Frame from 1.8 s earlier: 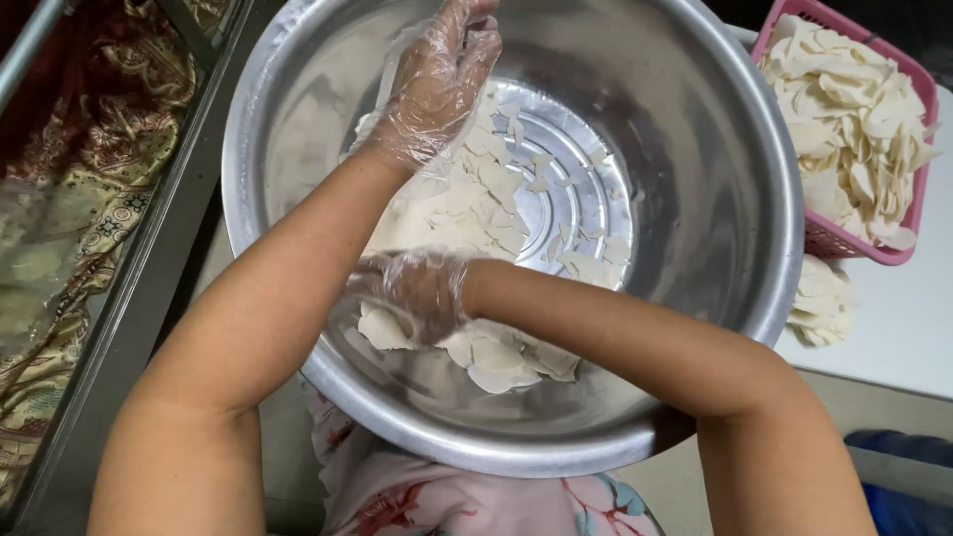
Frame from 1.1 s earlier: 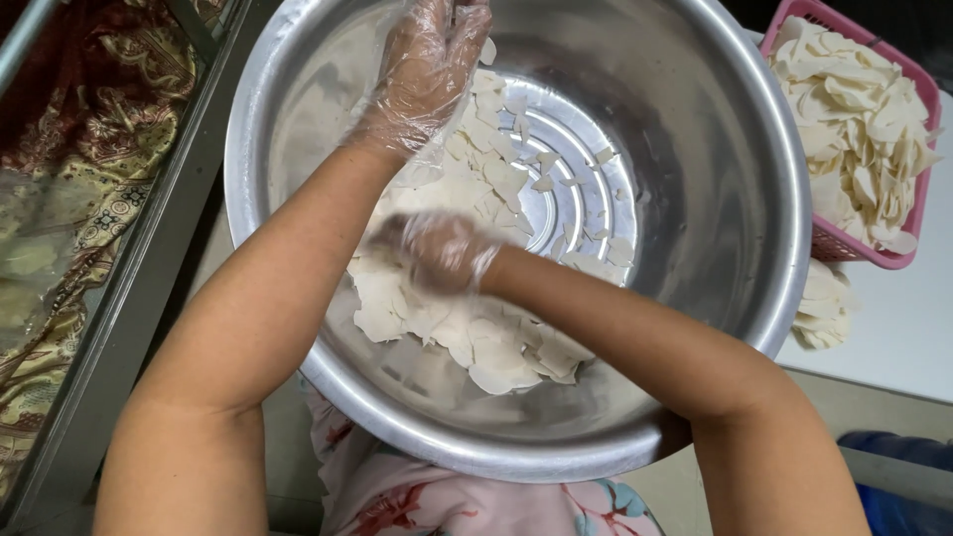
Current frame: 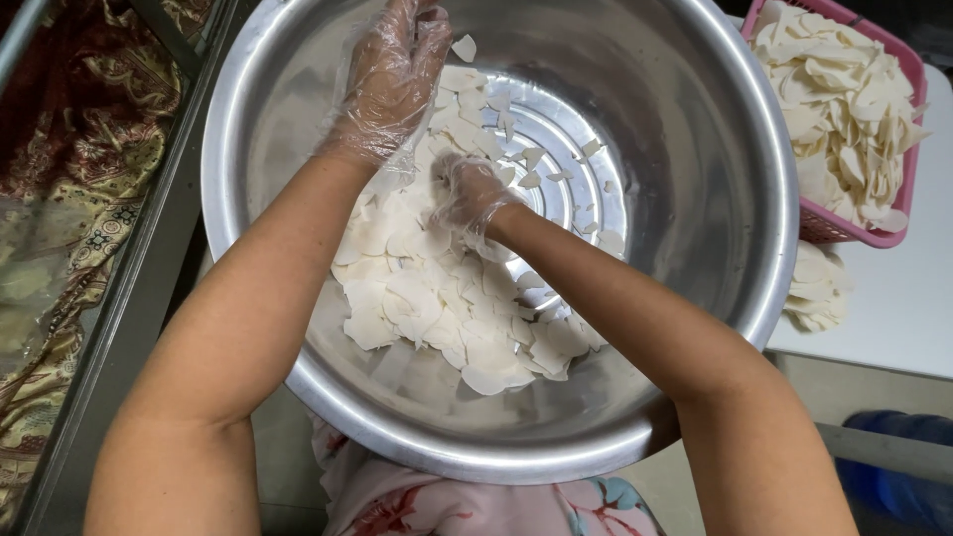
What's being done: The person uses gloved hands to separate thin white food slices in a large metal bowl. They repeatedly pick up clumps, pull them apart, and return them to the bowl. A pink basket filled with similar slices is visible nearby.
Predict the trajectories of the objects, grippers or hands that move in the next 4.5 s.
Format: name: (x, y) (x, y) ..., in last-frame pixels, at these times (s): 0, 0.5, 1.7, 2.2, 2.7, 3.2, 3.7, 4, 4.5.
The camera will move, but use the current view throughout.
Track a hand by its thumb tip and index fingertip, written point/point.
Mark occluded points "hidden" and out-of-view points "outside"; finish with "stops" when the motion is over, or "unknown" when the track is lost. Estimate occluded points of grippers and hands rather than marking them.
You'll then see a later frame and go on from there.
bunch of thin white slices: hidden hidden (497, 180) (515, 146) (509, 148) (508, 147) (508, 146) (510, 152) (514, 162)
left hand: (440, 23)/outside (447, 26)/outside (467, 49)/(471, 21) (496, 123)/(503, 125) (485, 137)/(508, 125) (480, 116)/(458, 99) (511, 153)/(504, 126) (519, 152)/(504, 130) (512, 180)/(524, 132)
right hand: (459, 206)/(440, 196) (410, 242)/(428, 190) (500, 177)/(485, 163) (539, 154)/(523, 108) (539, 164)/(516, 111) (539, 159)/(519, 111) (517, 168)/(524, 116) (535, 135)/(527, 122) (530, 130)/(523, 128)

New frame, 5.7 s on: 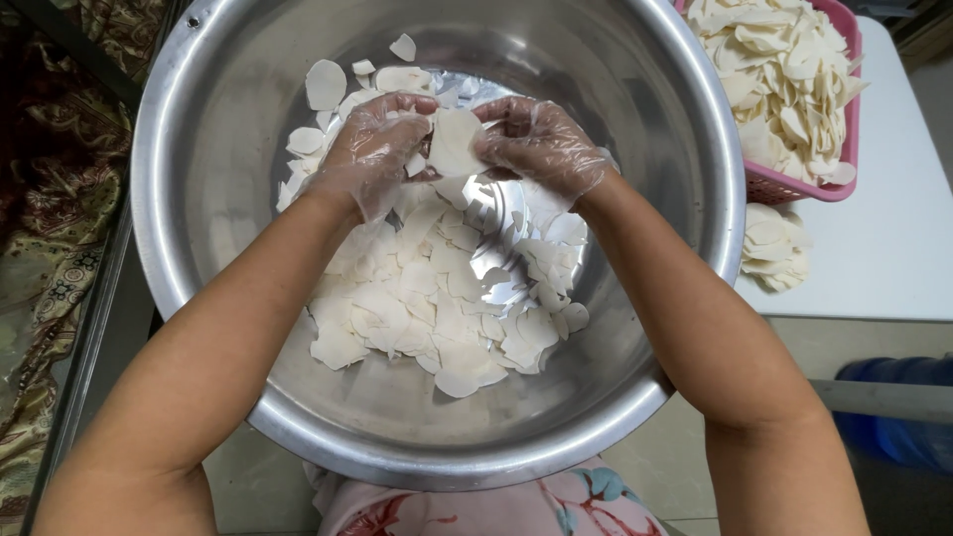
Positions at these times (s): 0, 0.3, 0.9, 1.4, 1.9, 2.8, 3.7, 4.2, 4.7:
bunch of thin white slices: (451, 143) (461, 134) (455, 141) (436, 121) (443, 129) (429, 158) (700, 28) (765, 122) hidden
left hand: (424, 120)/(437, 113) (424, 108)/(420, 120) (447, 135)/(428, 129) (424, 115)/(424, 105) (435, 123)/(428, 106) (403, 87)/(446, 102) (396, 59)/(424, 71) (385, 47)/(408, 50) (355, 33)/(374, 27)
right hand: (477, 148)/(474, 125) (487, 134)/(489, 110) (480, 137)/(481, 131) (508, 113)/(511, 94) (484, 116)/(468, 115) (440, 161)/(441, 129) (702, 29)/(707, 13) (773, 126)/(784, 98) (515, 140)/(502, 109)

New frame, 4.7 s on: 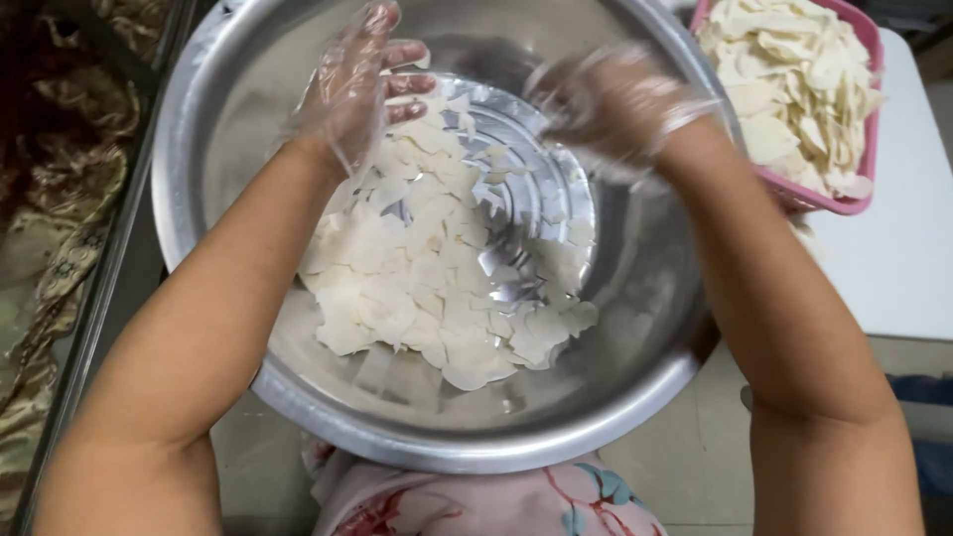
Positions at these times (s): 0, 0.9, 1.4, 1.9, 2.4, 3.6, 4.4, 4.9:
bunch of round white slices: hidden hidden (363, 317) (447, 129) (464, 132) (447, 127) (462, 135) (459, 139)
left hand: (385, 16)/(400, 11) (373, 22)/outside (363, 6)/(382, 11) (404, 26)/(438, 49) (440, 117)/(455, 94) (437, 109)/(434, 102) (455, 113)/(452, 100) (445, 139)/(430, 108)
right hand: (538, 133)/(525, 102) (381, 328)/(379, 293) (392, 330)/(370, 334) (472, 140)/(462, 111) (509, 124)/(481, 98) (514, 119)/(502, 116) (487, 125)/(485, 130) (500, 123)/(496, 118)

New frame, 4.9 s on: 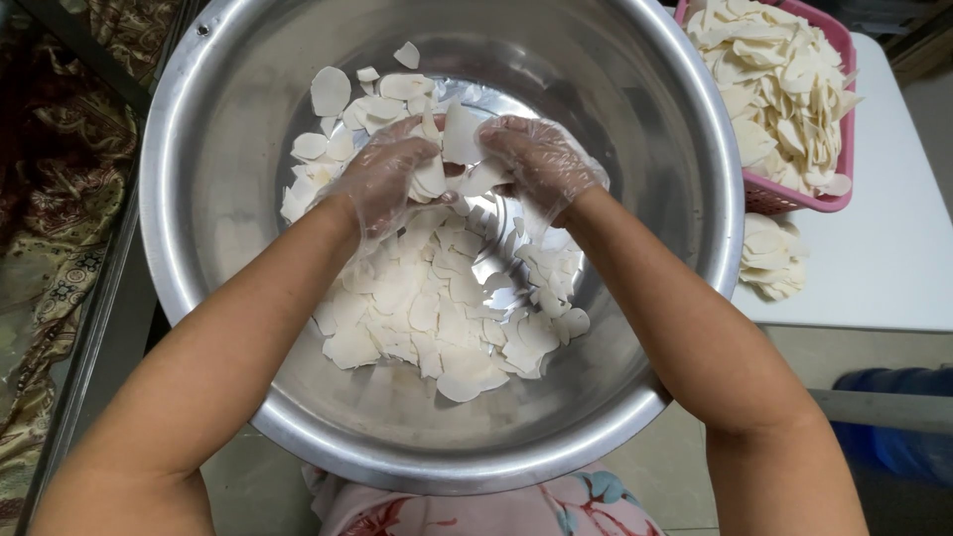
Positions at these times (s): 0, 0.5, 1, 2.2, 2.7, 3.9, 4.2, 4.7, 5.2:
bunch of round white slices: (445, 153) (432, 161) (465, 187) (423, 160) (437, 176) (444, 153) (453, 138) (442, 133) (462, 137)
left hand: (430, 154)/(416, 124) (441, 141)/(457, 130) (449, 166)/(466, 160) (423, 103)/(443, 122) (437, 120)/(458, 139) (441, 161)/(463, 128) (452, 139)/(444, 96) (440, 138)/(443, 95) (458, 137)/(452, 80)
right hand: (484, 137)/(480, 132) (513, 115)/(507, 111) (480, 157)/(466, 142) (521, 121)/(517, 90) (463, 183)/(454, 111) (478, 146)/(473, 94) (445, 150)/(453, 108) (502, 117)/(499, 85) (430, 160)/(428, 161)

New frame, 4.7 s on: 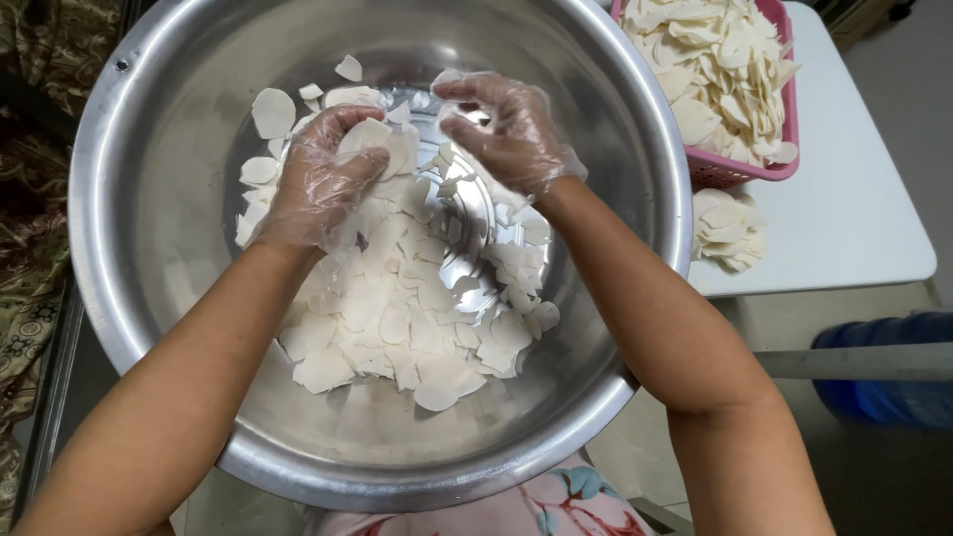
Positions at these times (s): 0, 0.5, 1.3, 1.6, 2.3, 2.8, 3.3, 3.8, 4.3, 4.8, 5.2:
bunch of round white slices: (378, 147) (395, 150) (746, 39) (721, 98) (729, 89) stops
bunch of broad white slices: hidden hidden hidden hidden hidden hidden hidden (399, 147) (364, 108) (364, 112) (357, 107)
left hand: (382, 150)/(380, 107) (398, 149)/(384, 92) (335, 79)/(308, 27) (336, 86)/(302, 35) (298, 57)/(280, 59) (286, 52)/(290, 49) (297, 56)/(294, 42) (384, 130)/(384, 99) (354, 110)/(347, 113) (355, 120)/(358, 122) (345, 115)/(344, 114)
right hand: (443, 123)/(435, 91) (373, 175)/(373, 175) (770, 21)/(774, 26) (722, 101)/(731, 64) (356, 283)/(322, 249) (312, 287)/(338, 266) (309, 274)/(322, 261) (414, 170)/(397, 129) (425, 185)/(406, 134) (448, 156)/(431, 106) (447, 144)/(422, 110)

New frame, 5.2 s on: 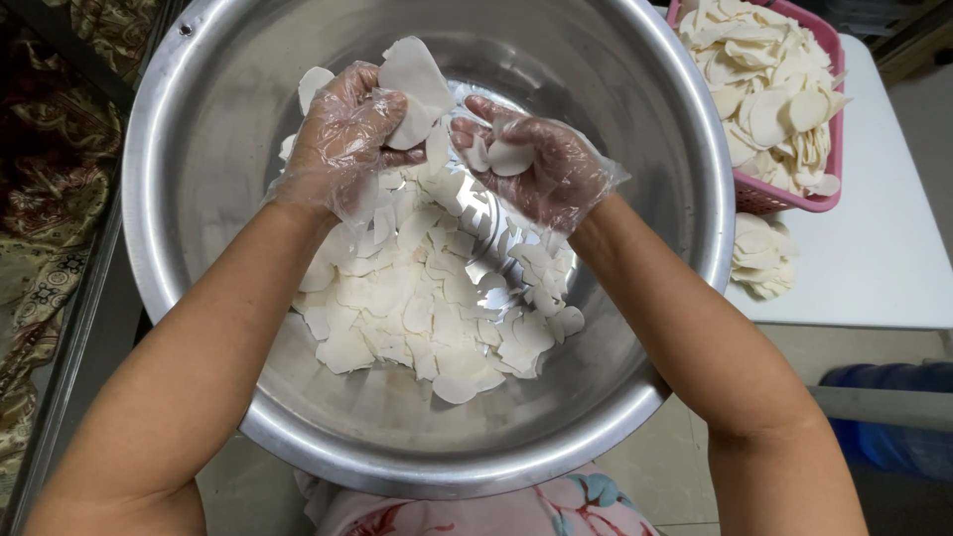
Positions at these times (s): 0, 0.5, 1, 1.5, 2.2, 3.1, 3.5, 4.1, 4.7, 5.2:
bunch of broad white slices: (414, 92) (453, 130) (451, 144) (429, 123) (423, 118) (415, 115) (421, 116) (443, 171) (435, 144) (439, 157)
left hand: (402, 99)/(400, 98) (434, 131)/(428, 137) (448, 143)/(432, 148) (428, 119)/(418, 115) (418, 114)/(413, 110) (410, 110)/(405, 105) (412, 110)/(417, 104) (436, 152)/(421, 164) (425, 146)/(421, 140) (429, 153)/(427, 145)
right hand: (499, 140)/(473, 103) (484, 131)/(468, 107) (487, 113)/(428, 121) (440, 300)/(376, 268) (523, 326)/(520, 307) (518, 359)/(506, 346) (510, 351)/(486, 348) (493, 174)/(472, 147) (527, 307)/(502, 316) (471, 328)/(510, 307)

